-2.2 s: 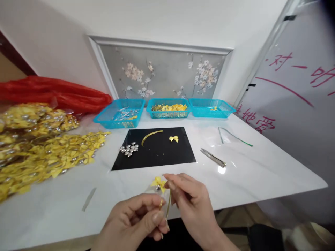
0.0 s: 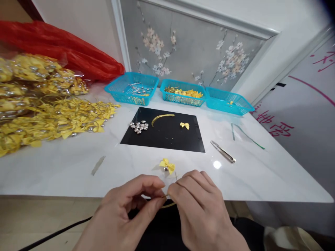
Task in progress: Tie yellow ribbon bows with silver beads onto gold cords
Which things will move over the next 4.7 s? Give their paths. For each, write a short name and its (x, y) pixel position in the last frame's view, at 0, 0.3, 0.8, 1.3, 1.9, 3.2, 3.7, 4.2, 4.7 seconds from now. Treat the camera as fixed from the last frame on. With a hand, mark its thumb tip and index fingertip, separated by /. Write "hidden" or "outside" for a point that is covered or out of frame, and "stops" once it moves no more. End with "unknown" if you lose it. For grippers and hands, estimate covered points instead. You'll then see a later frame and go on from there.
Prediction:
yellow ribbon bow with silver bead: (167, 165) (167, 165) (167, 165) (167, 165) (167, 165) (163, 169) (161, 186) (160, 183) (157, 184)
gold cord: (167, 206) (167, 205) (165, 214) (164, 209) (164, 200) (147, 203) (152, 213) (157, 214) (154, 207)
needle with yellow thread: (176, 176) (175, 177) (183, 168) (178, 171) hidden hidden (178, 177) (177, 176) (175, 174)
left hand: (161, 197)/(164, 192) (159, 197)/(166, 199) (161, 190)/(164, 204) (160, 191)/(165, 202) (163, 183)/(170, 189) (153, 177)/(156, 185) (155, 185)/(160, 200) (153, 185)/(161, 200) (149, 188)/(158, 198)
right hand: (179, 191)/(168, 198) (179, 190)/(168, 198) (179, 189)/(168, 187) (176, 192)/(163, 193) (178, 184)/(167, 192) (179, 178)/(166, 178) (169, 181)/(167, 184) (175, 190)/(168, 187) (171, 189)/(164, 200)

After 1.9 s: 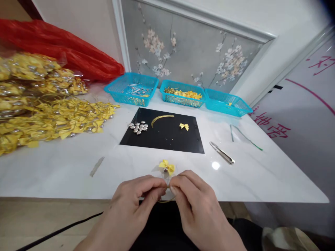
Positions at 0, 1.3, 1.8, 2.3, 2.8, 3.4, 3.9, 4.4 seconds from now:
yellow ribbon bow with silver bead: (166, 167) (163, 170) (162, 188) (161, 184) (157, 186) (159, 190) (158, 188) (158, 192)
gold cord: (164, 202) (147, 204) (153, 215) (158, 215) (155, 208) (156, 208) (156, 209) (159, 208)
needle with yellow thread: hidden hidden (179, 178) (177, 177) (176, 175) hidden hidden (170, 174)
left hand: (163, 184)/(170, 191) (153, 178)/(156, 186) (155, 186)/(161, 201) (154, 186)/(162, 201) (149, 189)/(159, 200) (152, 193)/(159, 205) (150, 193)/(161, 203) (153, 196)/(157, 203)
right hand: (178, 185)/(168, 193) (179, 179)/(166, 179) (170, 182)/(167, 185) (176, 191)/(169, 188) (172, 190)/(164, 201) (172, 192)/(163, 201) (169, 197)/(160, 206) (170, 190)/(163, 202)

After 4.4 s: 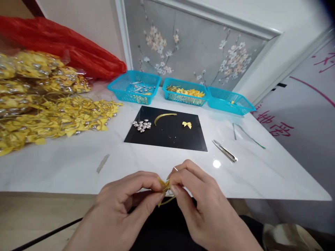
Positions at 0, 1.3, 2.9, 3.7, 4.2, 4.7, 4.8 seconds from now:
yellow ribbon bow with silver bead: (165, 186) (163, 181) (162, 181) (161, 178) (161, 179) (160, 183) (160, 183)
gold cord: (165, 202) (157, 203) (155, 205) (156, 202) (158, 201) stops
needle with yellow thread: (175, 169) (177, 163) (170, 190) (168, 185) (168, 182) stops
left hand: (159, 190)/(163, 197) (161, 181)/(157, 182) (163, 184)/(156, 185) (160, 180)/(149, 178) (160, 181)/(150, 179) (158, 184)/(149, 180) (158, 186)/(149, 181)
right hand: (176, 185)/(169, 196) (179, 179)/(167, 186) (181, 197)/(164, 192) (181, 193)/(167, 191) (183, 194)/(170, 200) (183, 186)/(166, 188) (183, 186)/(166, 189)

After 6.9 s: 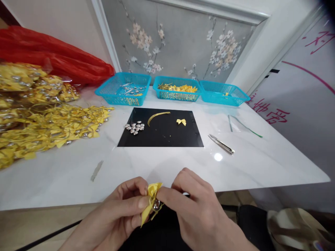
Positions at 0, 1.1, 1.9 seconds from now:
yellow ribbon bow with silver bead: (152, 197) (157, 197) (154, 186)
left hand: (151, 199)/(144, 191) (154, 204)/(152, 192) (155, 187)/(155, 193)
right hand: (176, 189)/(159, 204) (171, 196)/(156, 205) (173, 186)/(156, 190)

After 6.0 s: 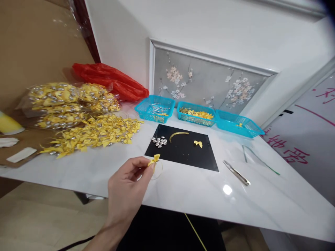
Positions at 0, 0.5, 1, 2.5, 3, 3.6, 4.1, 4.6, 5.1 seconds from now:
yellow ribbon bow with silver bead: (154, 160) (191, 194) (189, 192) (191, 184) (193, 182) (191, 182) (191, 182) (193, 182) (193, 180)
gold cord: (157, 177) (181, 222) (188, 207) (191, 205) (188, 200) (186, 201) (189, 199) (190, 198) (192, 199)
needle with yellow thread: hidden hidden hidden hidden (197, 189) (198, 177) (195, 173) (196, 171) (198, 170)
left hand: (154, 165)/(151, 164) (183, 195)/(190, 204) (182, 196)/(191, 197) (192, 184)/(190, 188) (191, 182)/(189, 181) (184, 187)/(189, 186) (183, 184)/(189, 187) (184, 182)/(189, 189) (190, 180)/(191, 188)

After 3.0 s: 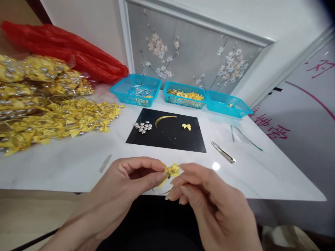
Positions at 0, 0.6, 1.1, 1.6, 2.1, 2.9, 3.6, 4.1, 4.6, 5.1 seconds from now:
gold cord: (163, 194) (160, 195) (165, 191) (166, 190) (167, 193) (157, 193) (166, 184) (167, 184) (166, 181) (169, 180)
needle with yellow thread: (171, 182) (177, 166) (174, 161) (174, 160) (176, 159) (186, 172) (171, 172) (170, 172) (171, 171) (173, 169)
left hand: (168, 173)/(166, 172) (161, 179)/(165, 177) (160, 175)/(166, 178) (160, 173)/(165, 181) (166, 171)/(166, 180) (163, 167)/(162, 173) (166, 164)/(163, 170) (167, 163)/(162, 167) (163, 168)/(163, 173) (167, 164)/(167, 174)
right hand: (190, 182)/(178, 172) (180, 165)/(174, 168) (173, 165)/(172, 176) (173, 162)/(172, 176) (174, 165)/(172, 177) (198, 169)/(183, 162) (185, 183)/(171, 175) (186, 182)/(172, 173) (186, 178)/(171, 171) (188, 177)/(175, 172)

